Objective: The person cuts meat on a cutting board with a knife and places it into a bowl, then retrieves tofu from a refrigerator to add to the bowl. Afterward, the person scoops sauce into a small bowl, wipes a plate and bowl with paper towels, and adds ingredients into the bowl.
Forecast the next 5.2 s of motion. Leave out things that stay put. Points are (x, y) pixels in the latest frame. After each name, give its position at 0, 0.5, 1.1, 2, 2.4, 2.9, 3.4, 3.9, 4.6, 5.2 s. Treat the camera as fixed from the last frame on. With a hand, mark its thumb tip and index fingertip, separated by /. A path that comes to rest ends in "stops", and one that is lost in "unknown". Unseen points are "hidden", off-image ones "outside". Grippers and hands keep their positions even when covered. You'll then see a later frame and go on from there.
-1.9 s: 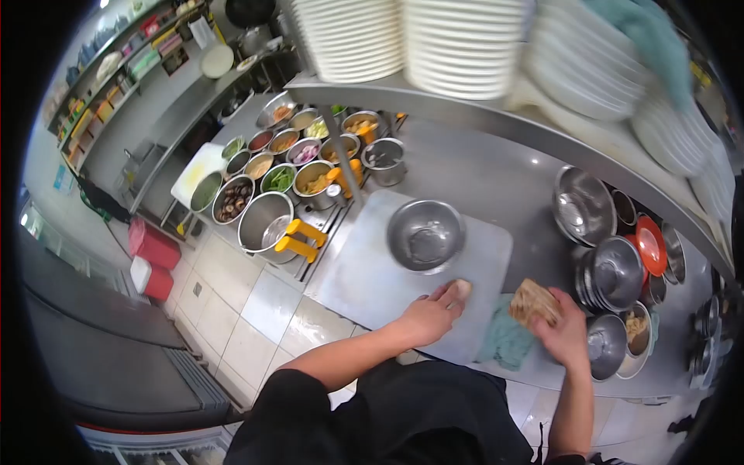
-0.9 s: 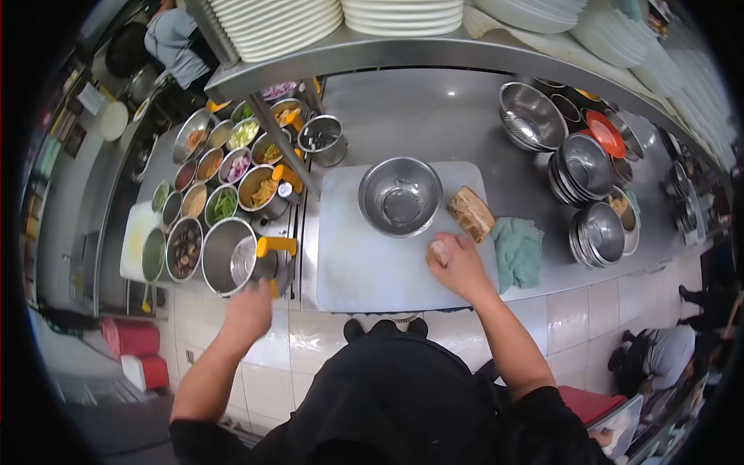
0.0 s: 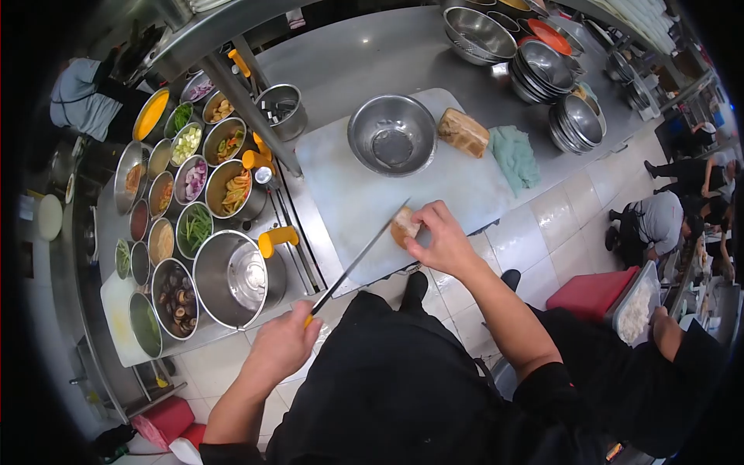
yellow-handled chef's knife: (349, 272) (390, 250) (323, 271) (337, 261) (315, 258) (294, 257) (309, 258) (324, 256) (323, 274) (368, 269)
small piece of pork belly: (405, 227) (409, 216) (423, 227) (423, 227) (423, 227) (423, 227) (423, 227) (423, 231) (392, 143) (392, 143)
large block of pork belly: (463, 133) (463, 133) (463, 133) (463, 133) (463, 133) (463, 133) (463, 133) (463, 133) (458, 122) (468, 178)
trimmed scrap of pork: hidden hidden hidden (442, 193) (528, 181) hidden hidden hidden hidden hidden
left hand: (318, 325)/(306, 313) (369, 290)/(355, 282) (311, 320)/(302, 320) (317, 310)/(310, 309) (322, 301)/(317, 303) (340, 268)/(331, 273) (336, 269)/(328, 278) (320, 295)/(314, 299) (321, 320)/(316, 320) (337, 304)/(330, 301)
right hand: (412, 241)/(417, 221) (414, 236)/(418, 221) (409, 227)/(414, 197) (446, 193)/(436, 188) (532, 184)/(527, 174) (613, 134)/(612, 135) (582, 172)/(589, 172) (429, 234)/(426, 220) (459, 123)/(471, 88) (476, 193)/(485, 162)

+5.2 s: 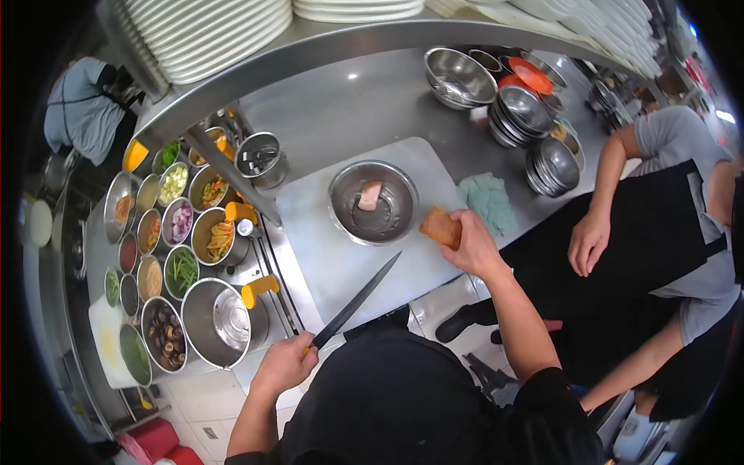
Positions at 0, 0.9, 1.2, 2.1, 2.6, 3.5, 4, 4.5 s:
yellow-handled chef's knife: (346, 312) (361, 294) (392, 265) (391, 284) (415, 264) (374, 294) (328, 316) (311, 310)
large block of pork belly: (442, 228) (408, 258) (411, 257) (420, 266) (423, 266) (445, 234) stops
bunch of cut pork belly chunks: hidden hidden hidden (403, 242) (403, 242) (403, 242) (403, 242) (377, 256)
left hand: (314, 351)/(308, 348) (328, 334)/(322, 322) (359, 304)/(354, 292) (354, 327)/(346, 317) (387, 303)/(379, 293) (344, 331)/(337, 322) (315, 356)/(310, 352) (303, 352)/(297, 345)
right hand: (446, 247)/(456, 217) (412, 267)/(417, 249) (412, 266)/(418, 249) (424, 272)/(429, 256) (422, 273)/(429, 257) (444, 243)/(454, 216) (380, 220)/(385, 182) (380, 292)/(354, 271)

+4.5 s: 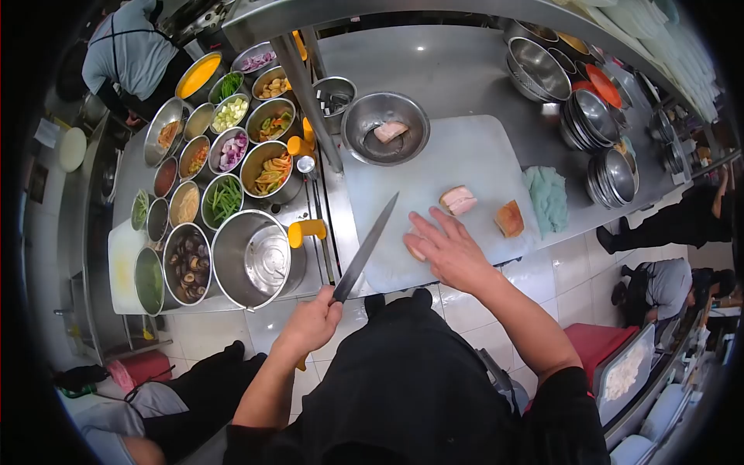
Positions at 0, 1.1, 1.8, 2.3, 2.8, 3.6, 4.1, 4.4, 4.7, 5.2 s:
yellow-handled chef's knife: (358, 263) (360, 260) (382, 254) (395, 262) (410, 255) (426, 258) (363, 248) (359, 242) (356, 297) (384, 272)
bunch of cut pork belly chunks: (439, 221) (401, 222) (401, 218) (416, 207) stops
left hand: (340, 306)/(333, 298) (329, 311)/(321, 301) (356, 300)/(349, 292) (366, 302)/(357, 294) (376, 299)/(367, 291) (397, 297)/(389, 290) (339, 298)/(330, 289) (334, 295)/(327, 288) (322, 329)/(318, 322) (353, 295)/(350, 293)
right hand: (435, 258)/(416, 230) (400, 236)/(404, 213) (408, 241)/(412, 219) (452, 221)/(462, 191) (446, 242)/(453, 218) (450, 247)/(458, 230) (431, 249)/(456, 199) (415, 199)/(424, 164) (392, 136)/(388, 127) (399, 150)/(399, 129)

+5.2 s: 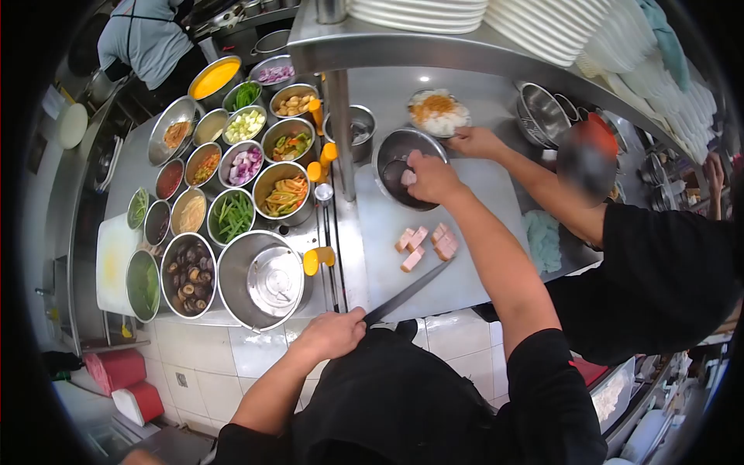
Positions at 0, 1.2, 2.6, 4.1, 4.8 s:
yellow-handled chef's knife: (393, 303) (405, 283) (362, 276) (346, 331) (424, 242)
small piece of pork belly: (410, 174) (438, 267) hidden hidden hidden
large block of pork belly: (508, 259) (508, 259) (508, 259) (457, 177) (604, 226)
bunch of cut pork belly chunks: (425, 244) (425, 244) (409, 243) (401, 173) (401, 173)
left hand: (362, 324)/(358, 321) (374, 320)/(366, 313) (357, 307)/(357, 303) (330, 384)/(317, 384) (408, 290)/(411, 264)
right hand: (413, 187)/(415, 166) (447, 276)/(451, 264) (409, 270)/(422, 209) (444, 176)/(460, 172) (616, 234)/(630, 218)

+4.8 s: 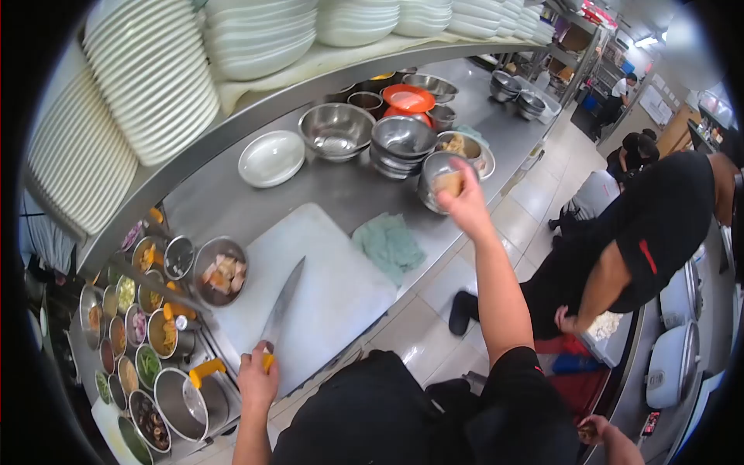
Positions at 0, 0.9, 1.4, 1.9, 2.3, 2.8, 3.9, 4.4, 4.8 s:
yellow-handled chef's knife: (277, 316) (284, 285) (285, 304) (285, 304) (285, 304) (285, 304) (265, 312) (274, 346) (279, 348)
golden-brown fried slab: (94, 316) (94, 316) (94, 316) (98, 316) (95, 321) (94, 365) (306, 302) (291, 315) (291, 315)
left hand: (274, 365)/(262, 344) (284, 328)/(269, 313) (91, 367)/(88, 364) (94, 309)/(89, 315) (86, 311)/(91, 312) (80, 379)/(81, 344) (261, 354)/(252, 338) (264, 390)/(256, 390) (270, 391)/(264, 391)
right hand: (438, 193)/(451, 162) (482, 117)/(491, 105) (271, 291)/(262, 273) (260, 336)/(262, 312) (314, 344)/(326, 325) (204, 374)/(175, 332) (316, 317)/(308, 286) (298, 327)/(293, 304) (298, 326)/(294, 304)

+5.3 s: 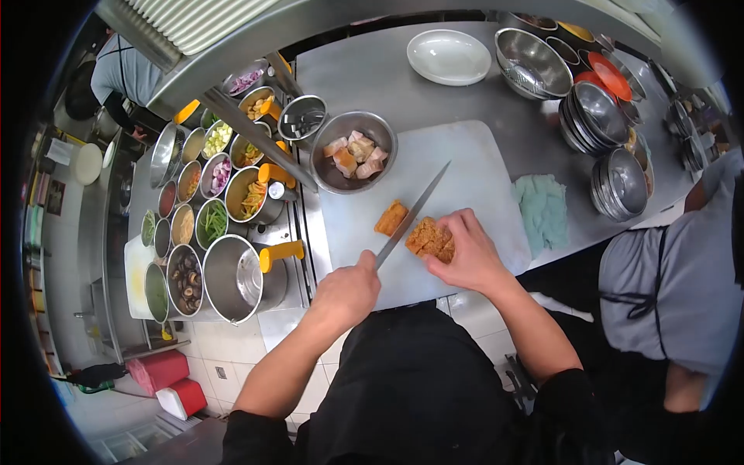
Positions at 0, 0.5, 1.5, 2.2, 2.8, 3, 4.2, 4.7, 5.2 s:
steel mixing bowl: (353, 152) (353, 152) (353, 152) (353, 152) (353, 152) (353, 152) (368, 139) (414, 95) (617, 377)
yellow-handled chef's knife: (401, 230) (416, 251) (432, 257) (377, 256) (379, 203) (381, 212) (397, 267) (397, 267) hidden
bunch of cut pork belly chunks: (356, 155) (356, 155) (356, 155) (356, 155) (356, 155) (356, 155) (367, 143) (502, 248) (618, 368)
golden-brown fried slab: (421, 234) (418, 233) (424, 236) (428, 234) (440, 228) (440, 228) (440, 228) (440, 228) hidden
left hand: (373, 277)/(364, 272) (383, 299)/(374, 294) (403, 304)/(393, 298) (351, 306)/(341, 301) (363, 259)/(347, 230) (463, 261)/(465, 210) (340, 186)/(347, 157) (405, 129)/(397, 124) (622, 413)/(623, 384)
right hand: (433, 256)/(443, 226) (433, 259)/(443, 233) (445, 268)/(455, 242) (468, 261)/(469, 216) (475, 266)/(495, 218) (508, 281)/(518, 277) outside outside outside

